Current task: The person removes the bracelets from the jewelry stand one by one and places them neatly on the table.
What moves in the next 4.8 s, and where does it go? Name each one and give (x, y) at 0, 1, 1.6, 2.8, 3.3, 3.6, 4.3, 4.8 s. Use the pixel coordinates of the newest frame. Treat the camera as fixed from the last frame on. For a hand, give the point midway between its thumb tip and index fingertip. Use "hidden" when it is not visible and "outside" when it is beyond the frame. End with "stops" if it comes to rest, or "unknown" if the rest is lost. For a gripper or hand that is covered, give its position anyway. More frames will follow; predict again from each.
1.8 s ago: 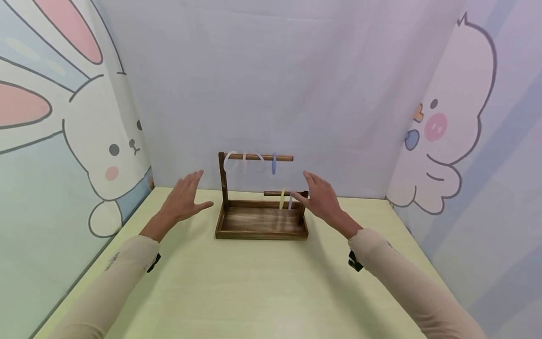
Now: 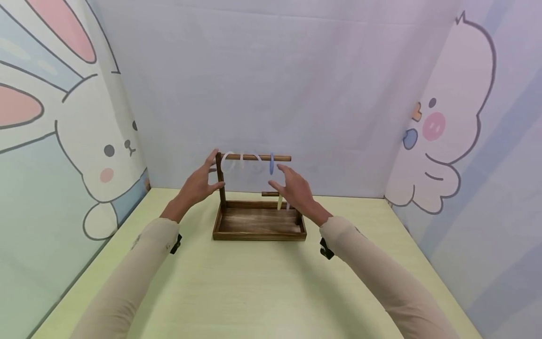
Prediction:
blue bangle: (272, 164) (272, 164) (272, 164) (282, 165) (290, 166) (294, 166) (294, 172) (280, 180)
right hand: (273, 174) (271, 167) (272, 167) (288, 166) (296, 166) (300, 165) (301, 172) (288, 180)

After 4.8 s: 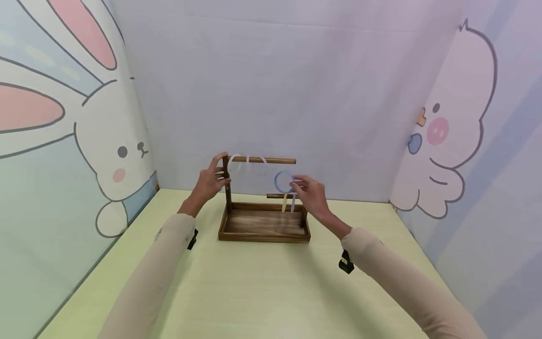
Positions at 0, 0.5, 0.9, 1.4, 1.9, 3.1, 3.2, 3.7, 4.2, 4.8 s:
blue bangle: (285, 182) (269, 189) (257, 198) (248, 214) (239, 228) (226, 245) (225, 245) (225, 249) stops
right hand: (292, 181) (277, 189) (266, 198) (254, 214) (245, 228) (232, 242) (232, 243) (233, 245) stops

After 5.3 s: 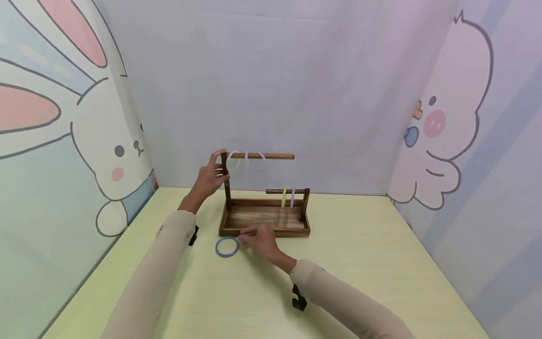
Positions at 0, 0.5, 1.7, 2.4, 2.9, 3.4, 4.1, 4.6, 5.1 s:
translucent pale lavender bangle: (260, 162) (260, 162) (260, 162) (260, 162) (260, 162) (258, 163) (260, 164) (269, 163) (278, 164)
right hand: (238, 238) (243, 223) (256, 186) (265, 172) (262, 167) (260, 164) (263, 163) (272, 164) (281, 164)

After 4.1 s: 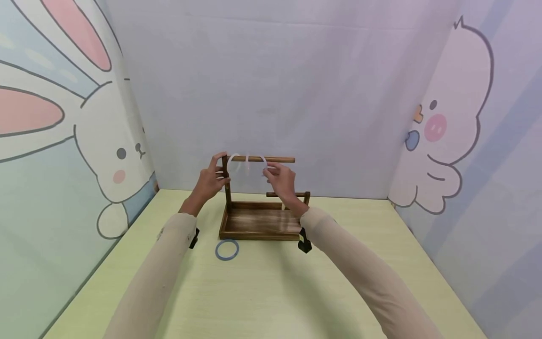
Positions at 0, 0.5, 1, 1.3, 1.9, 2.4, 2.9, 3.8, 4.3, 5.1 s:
translucent pale lavender bangle: (261, 167) (270, 167) (279, 167) (281, 167) (289, 167) (297, 168) (300, 172) (291, 178) (279, 184) (263, 208)
right hand: (263, 166) (273, 167) (282, 167) (286, 167) (294, 167) (305, 167) (309, 171) (298, 178) (288, 184) (271, 207)

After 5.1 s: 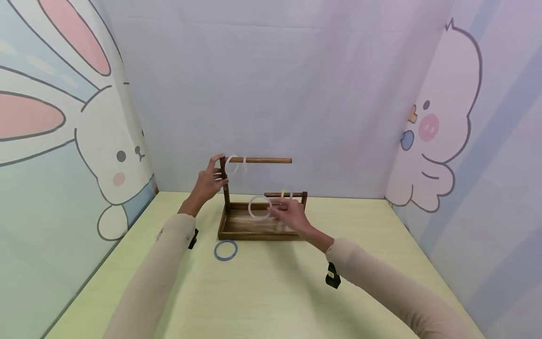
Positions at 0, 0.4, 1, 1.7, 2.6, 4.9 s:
translucent pale lavender bangle: (260, 208) (257, 222) (255, 235) (253, 246) (249, 250) (247, 250)
right hand: (269, 207) (264, 222) (264, 234) (260, 245) (257, 248) (257, 243)

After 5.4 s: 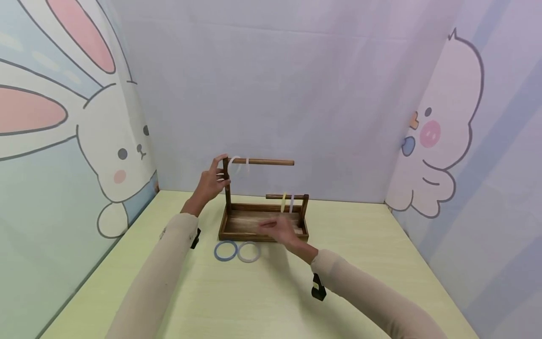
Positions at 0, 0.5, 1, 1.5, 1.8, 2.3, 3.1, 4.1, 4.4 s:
right hand: (257, 230) (257, 217) (255, 205) (252, 194) (251, 188) (250, 179) (243, 171) (247, 167) (251, 167)

